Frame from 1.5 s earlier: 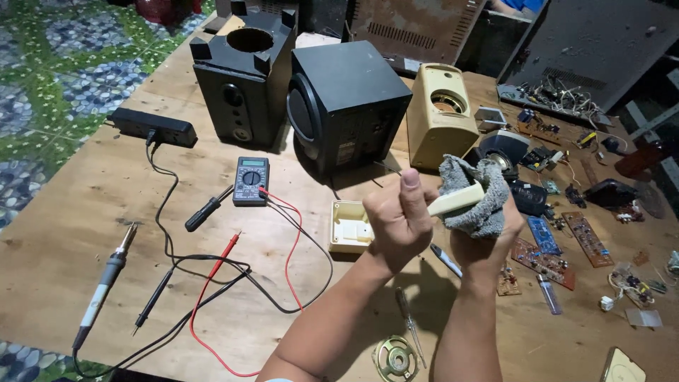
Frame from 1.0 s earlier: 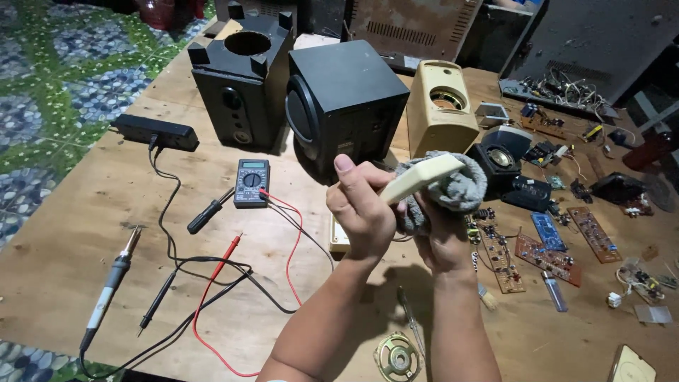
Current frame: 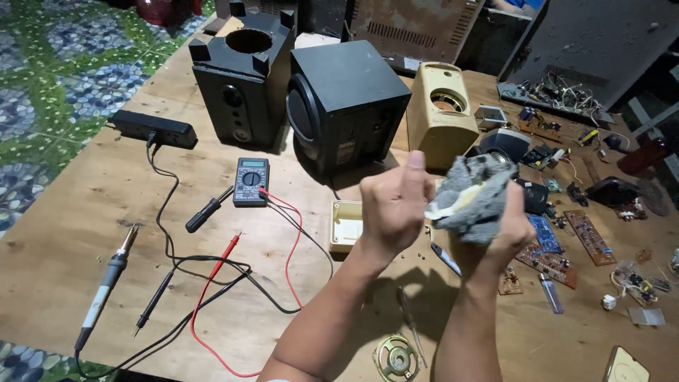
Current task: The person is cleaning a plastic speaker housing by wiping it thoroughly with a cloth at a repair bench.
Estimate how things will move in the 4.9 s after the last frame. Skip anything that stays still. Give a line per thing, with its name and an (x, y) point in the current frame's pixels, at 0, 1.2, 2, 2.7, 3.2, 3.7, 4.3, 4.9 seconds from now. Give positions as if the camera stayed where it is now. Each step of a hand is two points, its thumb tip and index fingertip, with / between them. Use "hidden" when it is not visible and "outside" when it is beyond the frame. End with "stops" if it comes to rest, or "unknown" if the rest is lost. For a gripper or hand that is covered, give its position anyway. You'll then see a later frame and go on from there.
grey cleaning cloth: (475, 197) (473, 202) (471, 191) (445, 187) (463, 184) (454, 201) (475, 226) (472, 240)
cream speaker front panel with round hole: (451, 204) (454, 202) (439, 200) (426, 187) (450, 193) (428, 193) (369, 167) (388, 184)
left hand: (406, 157)/(430, 202) (402, 186)/(431, 202) (359, 160)/(413, 198) (344, 163)/(393, 207) (395, 168)/(422, 202) (384, 146)/(412, 195) (321, 132)/(343, 169) (345, 142)/(367, 177)
right hand: (456, 192)/(484, 186) (454, 184)/(473, 187) (429, 194)/(423, 198) (415, 191)/(418, 184) (443, 190)/(458, 175) (441, 190)/(457, 164) (473, 217)/(520, 194) (401, 200)/(398, 179)

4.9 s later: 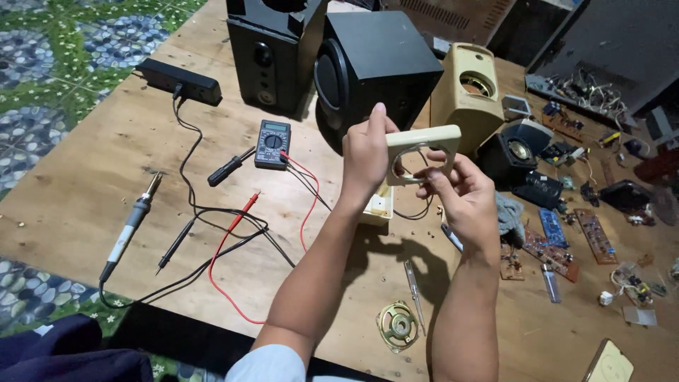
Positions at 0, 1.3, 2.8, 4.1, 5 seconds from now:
grey cleaning cloth: (507, 218) (507, 218) (507, 218) (492, 212) (574, 176)
cream speaker front panel with round hole: (420, 154) (458, 218) hidden (465, 219) (465, 219)
cream plastic speaker housing box: (379, 204) (379, 204) (423, 187) (432, 184) (422, 179)
left hand: (385, 107)/(401, 144) (359, 295)/(348, 313) (399, 141)/(418, 152) (412, 133)/(443, 161) (397, 130)/(418, 178)
right hand: (430, 171)/(429, 151) (474, 226)/(480, 213) (414, 214)/(447, 159) (490, 228)/(515, 205) (594, 209)/(606, 201)

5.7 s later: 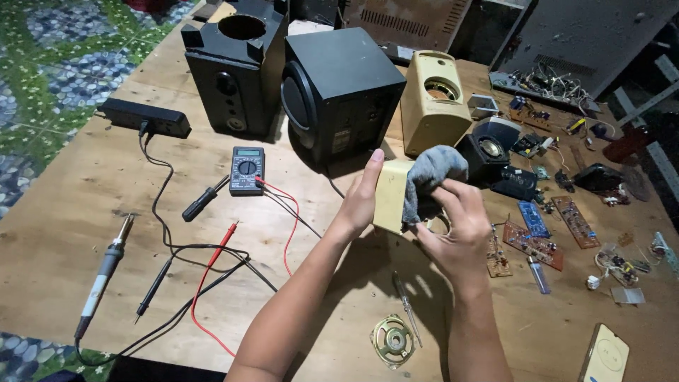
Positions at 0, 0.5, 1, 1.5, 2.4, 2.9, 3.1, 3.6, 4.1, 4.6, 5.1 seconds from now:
grey cleaning cloth: (433, 178) (433, 190) (422, 203) (431, 208) (420, 235) (428, 241) (432, 242) (446, 218) (466, 211) (452, 217) (432, 226)
cream plastic speaker housing box: (397, 197) (398, 200) (404, 205) (415, 208) (409, 211) (420, 204) (425, 197) (419, 206) (428, 210) (422, 201) (413, 195)
left hand: (385, 152)/(412, 186) (392, 145)/(419, 176) (400, 164)/(414, 203) (407, 168)/(419, 202) (403, 168)/(408, 203) (420, 181)/(415, 167) (426, 194)/(409, 155) (418, 172)/(426, 165) (437, 215)/(420, 170) (418, 216)/(406, 157) (404, 190)/(405, 153)
right hand: (419, 216)/(431, 199) (412, 209)/(442, 185) (407, 214)/(401, 210) (407, 198)/(412, 197) (407, 252)/(396, 221) (393, 250)/(400, 218) (419, 230)/(416, 195) (432, 215)/(441, 196) (430, 206)/(459, 187) (413, 208)/(428, 201) (416, 267)/(395, 211)

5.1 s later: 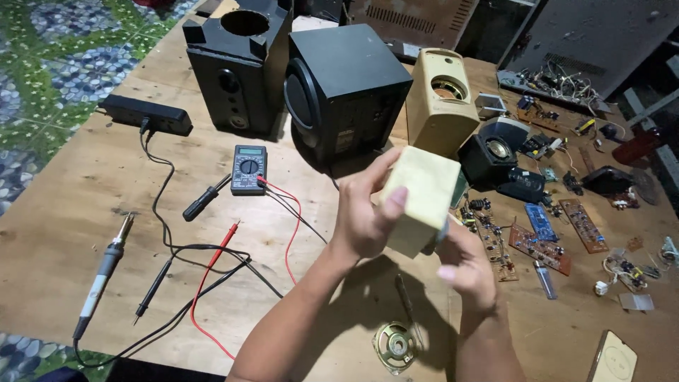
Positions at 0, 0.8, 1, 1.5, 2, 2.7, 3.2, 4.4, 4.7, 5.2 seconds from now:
grey cleaning cloth: (440, 233) (447, 243) (448, 235) (450, 242) (450, 249) (445, 250) (480, 240) (470, 181) (467, 183) (458, 171)
cream plastic speaker housing box: (421, 201) (428, 209) (427, 211) (436, 221) (431, 212) (427, 210) (430, 233) (419, 211) (417, 217) (409, 206)
left hand: (412, 197)/(413, 156) (422, 190)/(426, 160) (418, 181)/(431, 160) (443, 211)/(433, 172) (430, 202)/(418, 160) (418, 197)/(414, 160) (412, 184)/(440, 183) (394, 183)/(397, 187) (395, 184)/(402, 186) (393, 201)/(393, 182)
right hand: (423, 276)/(401, 216) (415, 252)/(407, 220) (439, 230)/(428, 201) (426, 228)/(432, 219) (432, 234)/(427, 226) (437, 249)/(421, 193) (446, 246)/(449, 223) (464, 204)/(477, 177) (455, 203)/(465, 181) (452, 195)/(435, 181)

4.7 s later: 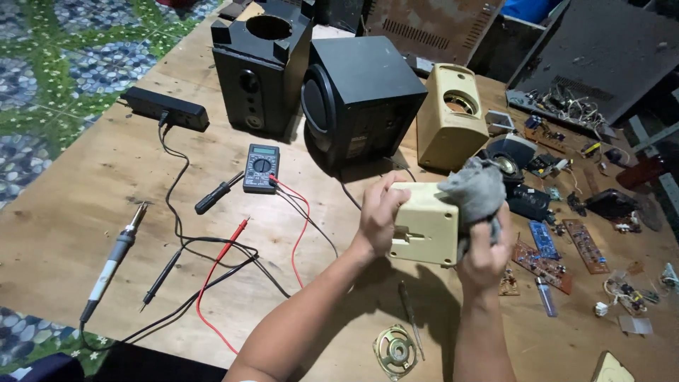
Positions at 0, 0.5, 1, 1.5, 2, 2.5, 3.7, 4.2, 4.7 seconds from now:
grey cleaning cloth: (476, 193) (469, 181) (510, 222) (498, 212) (492, 189) (501, 224) (475, 190) (448, 224) (465, 189)
cream plastic speaker housing box: (425, 223) (419, 211) (471, 255) (458, 252) (448, 230) (447, 246) (427, 220) (421, 258) (421, 231)
left hand: (406, 190)/(412, 193) (405, 204)/(405, 187) (435, 235)/(451, 222) (440, 220)/(428, 258) (411, 197)/(417, 241) (413, 193)/(426, 234) (387, 174)/(406, 214) (393, 194)/(409, 232) (367, 182)/(380, 231)
right hand: (463, 212)/(474, 192) (462, 203)/(445, 189) (520, 239)/(518, 210) (499, 228)/(510, 204) (492, 213)/(485, 191) (504, 250)/(522, 223) (469, 214)/(476, 198) (441, 238)/(469, 236) (461, 239)/(463, 226)

